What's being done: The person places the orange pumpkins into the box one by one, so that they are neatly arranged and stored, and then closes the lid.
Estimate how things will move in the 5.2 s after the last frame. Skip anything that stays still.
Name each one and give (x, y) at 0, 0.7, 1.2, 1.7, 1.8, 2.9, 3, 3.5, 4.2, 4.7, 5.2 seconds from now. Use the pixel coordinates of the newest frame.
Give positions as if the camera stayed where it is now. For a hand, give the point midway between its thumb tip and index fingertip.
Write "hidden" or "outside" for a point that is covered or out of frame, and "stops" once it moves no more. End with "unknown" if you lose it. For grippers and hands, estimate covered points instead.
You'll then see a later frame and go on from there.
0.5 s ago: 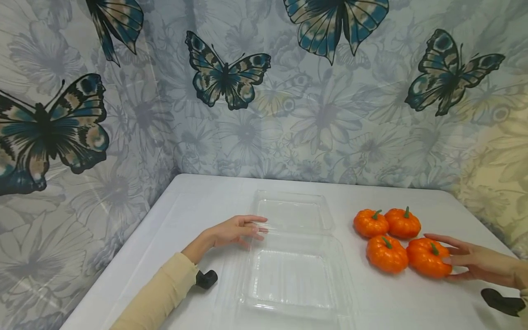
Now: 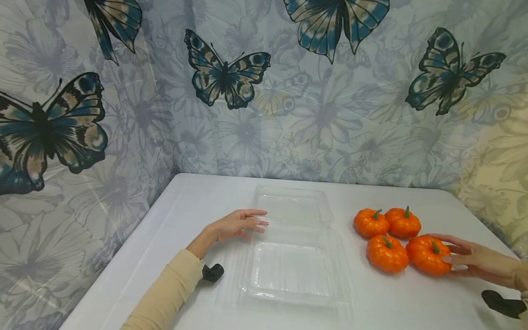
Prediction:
orange pumpkin: (429, 255) (431, 247) (437, 237) (416, 207) (412, 204) (334, 202) (329, 205) (307, 219) (285, 234) (281, 239) (279, 242)
right hand: (448, 247) (455, 244) (457, 234) (435, 206) (431, 203) (348, 199) (342, 201) (317, 215) (293, 231) (288, 236) (287, 239)

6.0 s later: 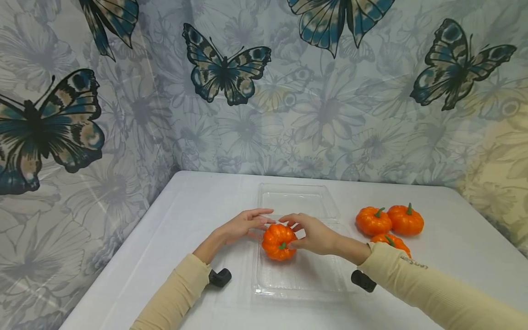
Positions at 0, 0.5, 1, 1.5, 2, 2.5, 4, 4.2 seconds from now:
orange pumpkin: (392, 244) (392, 244) (392, 244) (392, 244) (392, 244) (392, 244) (389, 255) (391, 257)
right hand: (291, 235) (300, 220) (330, 190) (362, 177) (400, 180) (421, 202) (405, 244) (406, 247)

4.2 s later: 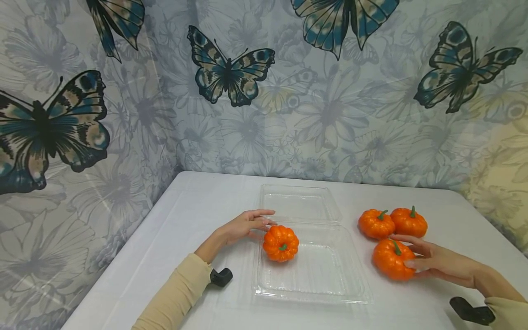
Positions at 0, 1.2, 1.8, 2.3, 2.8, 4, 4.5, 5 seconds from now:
orange pumpkin: (394, 259) (399, 253) (397, 232) (387, 223) (375, 220) (341, 220) (330, 225) (319, 237)
right hand: (409, 250) (417, 245) (414, 227) (404, 220) (391, 216) (356, 214) (343, 221) (333, 232)

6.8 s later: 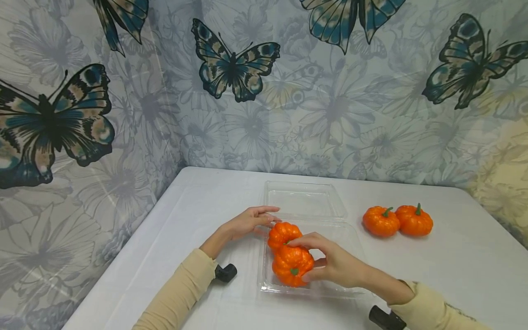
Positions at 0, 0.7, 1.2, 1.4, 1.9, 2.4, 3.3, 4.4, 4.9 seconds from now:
right hand: (302, 262) (301, 262) (300, 261) (301, 259) (310, 242) (334, 216) (400, 193) (453, 201) (447, 207)

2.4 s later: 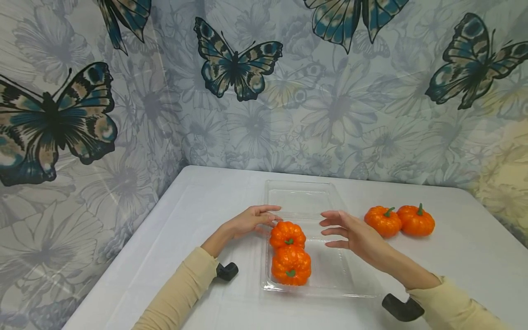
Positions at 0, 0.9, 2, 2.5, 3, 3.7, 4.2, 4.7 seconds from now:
right hand: (336, 216) (402, 193) (455, 202) (449, 207) unknown

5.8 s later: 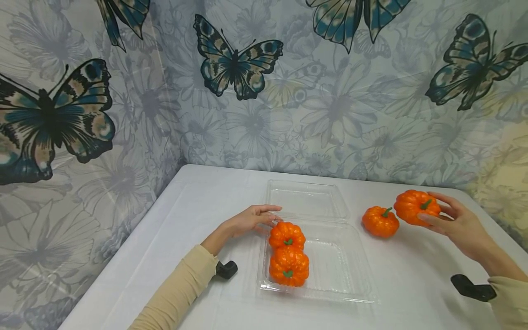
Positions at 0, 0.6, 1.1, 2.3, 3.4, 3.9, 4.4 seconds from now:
orange pumpkin: (417, 207) (398, 206) (378, 206) (344, 221) (330, 233) (327, 239) (326, 241)
right hand: (433, 205) (414, 203) (392, 204) (356, 219) (339, 235) (335, 238) (334, 240)

